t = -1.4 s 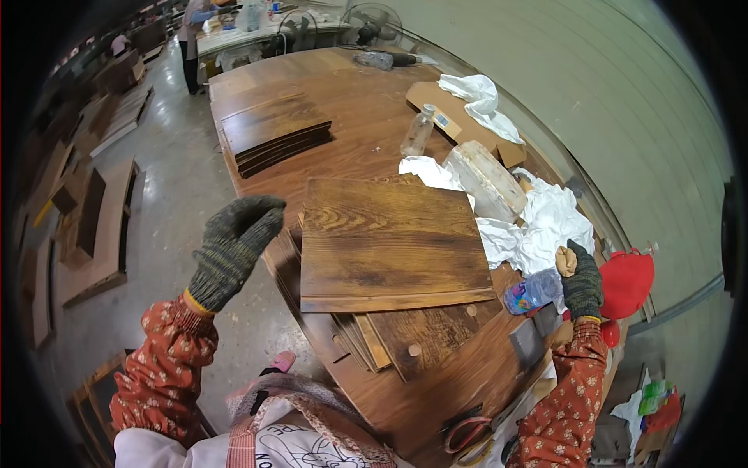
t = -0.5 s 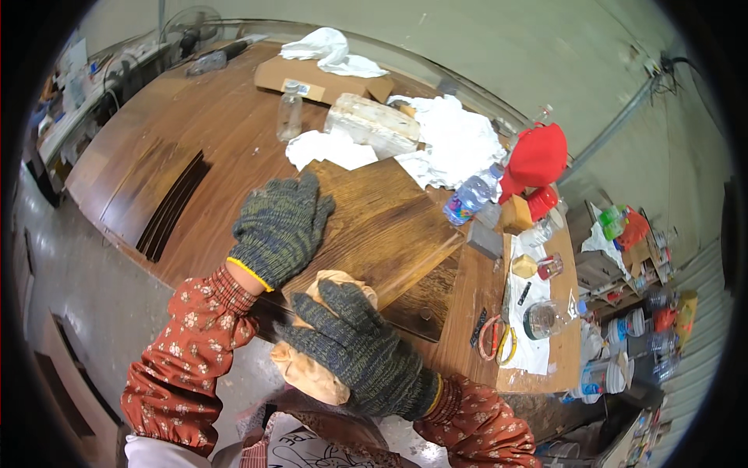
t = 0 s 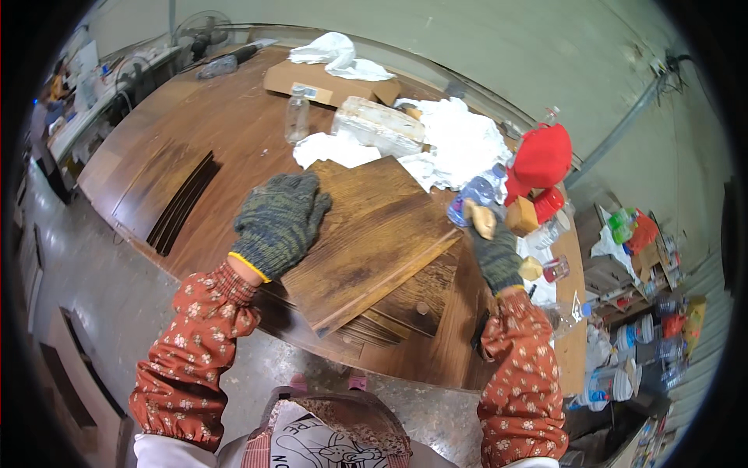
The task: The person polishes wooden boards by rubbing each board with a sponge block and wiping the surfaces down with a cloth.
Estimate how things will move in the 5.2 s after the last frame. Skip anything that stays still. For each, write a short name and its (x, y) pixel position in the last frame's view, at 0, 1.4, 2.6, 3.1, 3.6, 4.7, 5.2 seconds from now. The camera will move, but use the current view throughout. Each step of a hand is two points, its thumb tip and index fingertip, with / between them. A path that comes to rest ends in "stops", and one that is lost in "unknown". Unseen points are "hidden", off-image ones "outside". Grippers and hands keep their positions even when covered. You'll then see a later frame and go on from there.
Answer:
brown wooden board with groove: (356, 240) (379, 250) (394, 261) (394, 263) (402, 260) (358, 259) (336, 270)
stained tan cloth: (480, 219) (509, 275) (366, 381) (517, 324) (475, 219) (458, 228) (430, 317)
left hand: (324, 202)/(311, 184) (335, 211)/(334, 189) (373, 205)/(356, 187) (376, 224)/(372, 194) (387, 241)/(387, 206) (252, 267)/(253, 252) (311, 313)/(300, 295)
right hand: (470, 217)/(471, 208) (493, 266)/(490, 250) (356, 398)/(361, 356) (469, 320)/(476, 299) (467, 222)/(472, 203) (444, 226)/(435, 227) (437, 312)/(417, 294)

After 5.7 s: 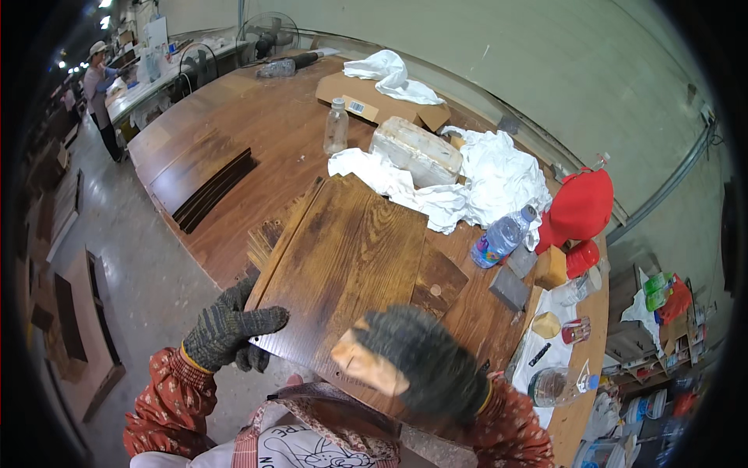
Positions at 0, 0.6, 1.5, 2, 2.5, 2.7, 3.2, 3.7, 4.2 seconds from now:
brown wooden board with groove: (345, 278) (351, 274) (332, 292) (339, 298) (346, 264) (344, 267) stops
stained tan cloth: (368, 363) (376, 345) (431, 292) (413, 354) (414, 320) (395, 337) (413, 243) (432, 381) (447, 360)
left hand: (282, 321)/(272, 282) (285, 307)/(281, 283) (278, 364)/(279, 321) (261, 326)/(273, 304) (307, 217)/(277, 207) (388, 223)/(381, 209) (384, 227)/(383, 206) (386, 224)/(380, 207) (385, 220)/(380, 208)
right hand: (365, 366)/(357, 334) (380, 349)/(372, 330) (435, 302)/(432, 265) (418, 371)/(406, 342) (430, 338)/(416, 303) (405, 352)/(396, 321) (426, 255)/(420, 218) (429, 397)/(442, 363) (444, 364)/(456, 338)

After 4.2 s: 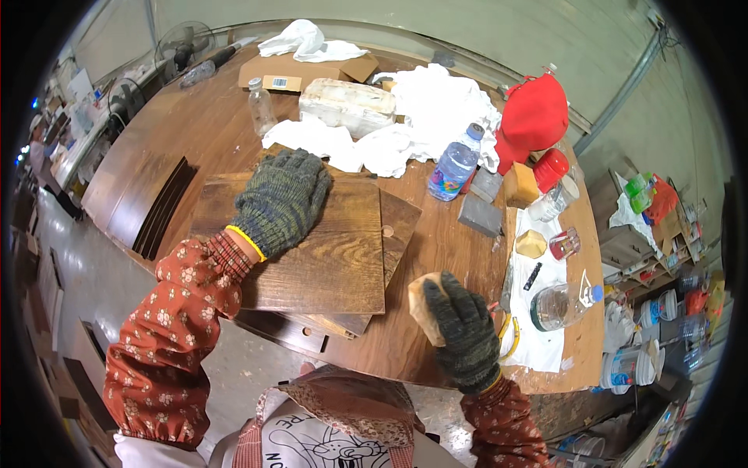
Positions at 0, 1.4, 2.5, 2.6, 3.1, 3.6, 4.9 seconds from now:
brown wooden board with groove: (294, 242) (317, 173) (277, 190) (288, 186) (269, 231) (293, 274) (306, 269)
stained tan cloth: (425, 307) (512, 191) (381, 115) (417, 102) (390, 204) (348, 174) (325, 309)
left hand: (321, 179)/(313, 169) (227, 209)/(252, 162) (190, 221)/(182, 176) (191, 218)/(183, 176) (194, 285)/(188, 230) (232, 334)/(221, 307) (280, 364)/(278, 337)
right hand: (425, 311)/(426, 280) (490, 191)/(507, 154) (357, 132)/(354, 96) (408, 114)/(402, 86) (396, 214)/(379, 171) (352, 179)/(346, 172) (340, 319)/(294, 293)

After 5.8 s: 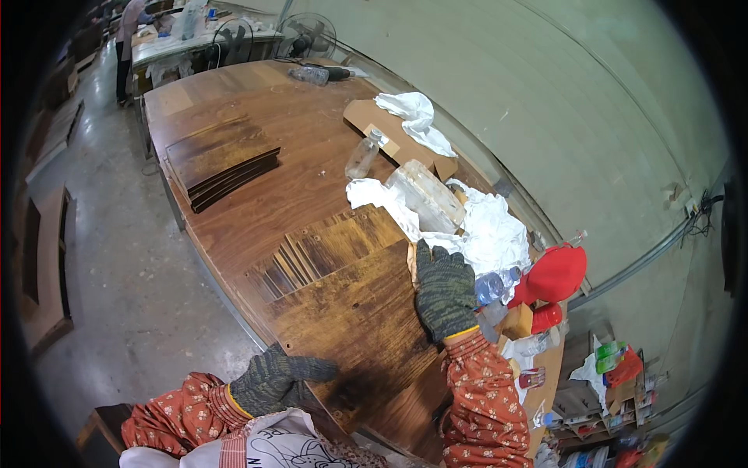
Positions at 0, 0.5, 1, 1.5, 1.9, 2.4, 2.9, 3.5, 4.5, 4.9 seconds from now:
brown wooden board with groove: (360, 328) (354, 332) (354, 330) (480, 248) (408, 298) (415, 300) (383, 254) (413, 267) (411, 272) (385, 296)
stained tan cloth: (413, 263) (403, 271) (319, 276) (344, 288) (506, 249) (540, 264) (443, 366) stops
pale yellow sponge block: (510, 369) (510, 369) (510, 369) (510, 369) (510, 369) (510, 369) (510, 369) hidden (539, 236) (497, 267)
left hand: (323, 397)/(331, 368) (326, 401)/(343, 366) (338, 367)/(359, 344) (357, 346)/(373, 327) (350, 351)/(381, 330) (339, 351)/(349, 335) (273, 272)/(265, 239) (325, 318)/(318, 291) (376, 331)/(366, 302) (384, 338)/(373, 296)
right hand: (423, 272)/(424, 244) (414, 282)/(409, 249) (370, 296)/(351, 246) (381, 308)/(365, 240) (474, 264)/(486, 209) (500, 275)/(520, 229) (443, 354)/(467, 338) (495, 373)/(507, 359) (486, 277)/(548, 206) (496, 299)/(519, 227)

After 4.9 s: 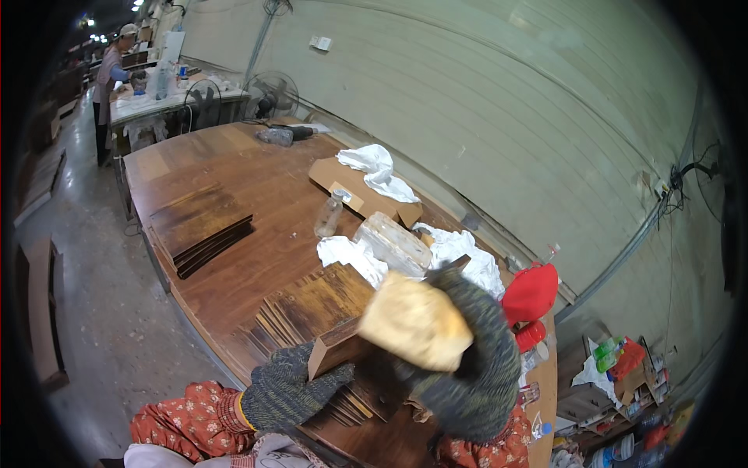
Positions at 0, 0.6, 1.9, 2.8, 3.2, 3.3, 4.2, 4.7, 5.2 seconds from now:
brown wooden board with groove: (348, 347) (375, 318) (315, 342) (193, 203) stops
pale yellow sponge block: (415, 322) (499, 271) (449, 314) (465, 395) (466, 379) (456, 360) (452, 334) (418, 402) (440, 341)
brown wooden board with holes: (331, 304) (331, 304) (331, 304) (331, 304) (331, 304) (355, 302) (334, 325) (338, 330) (339, 331)
left hand: (353, 381)/(341, 347) (336, 382)/(323, 356) (271, 387)/(292, 363) (149, 214)/(170, 201) (283, 234)/(299, 229) (317, 244)/(332, 236) (336, 268)/(348, 253) (351, 293)/(359, 282) (351, 300)/(358, 289)
right hand: (433, 342)/(451, 277) (469, 281)/(509, 245) (462, 328)/(465, 302) (469, 424)/(488, 405) (477, 395)/(475, 380) (469, 380)/(463, 363) (445, 345)/(468, 330) (393, 427)/(431, 385) (420, 365)/(450, 330)

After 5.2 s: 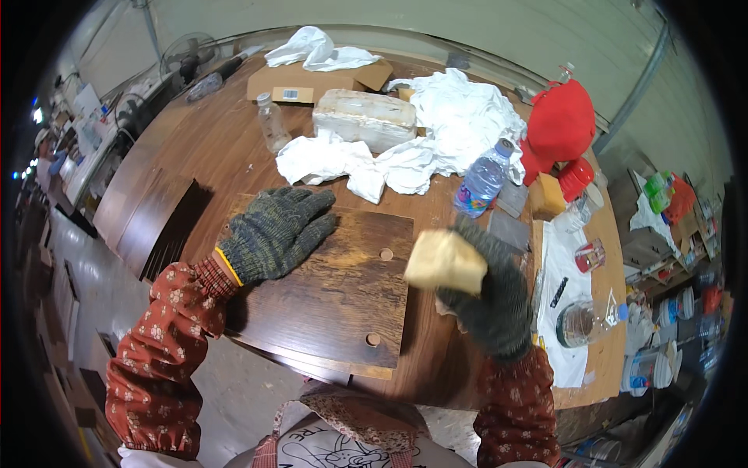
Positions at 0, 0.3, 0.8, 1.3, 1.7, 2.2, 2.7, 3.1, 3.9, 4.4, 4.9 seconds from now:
pale yellow sponge block: (445, 262) (446, 261) (420, 225) (421, 236) (408, 235) (394, 281) (386, 340) (381, 352) (422, 344) (436, 367) (228, 341)
left hand: (321, 233)/(327, 211) (322, 230)/(329, 204) (324, 227)/(324, 204) (332, 227)/(329, 206) (334, 227)/(329, 204) (332, 222)/(327, 200) (330, 225)/(326, 203) (328, 225)/(325, 202) (327, 222)/(324, 200) (324, 232)/(330, 195) (318, 225)/(323, 189)
right hand: (435, 288)/(461, 228) (436, 284)/(457, 224) (417, 259)/(409, 195) (439, 266)/(410, 209) (422, 262)/(403, 204) (418, 305)/(390, 247) (411, 358)/(369, 307) (417, 363)/(370, 320) (427, 373)/(431, 318) (411, 381)/(468, 353) (246, 354)/(239, 324)

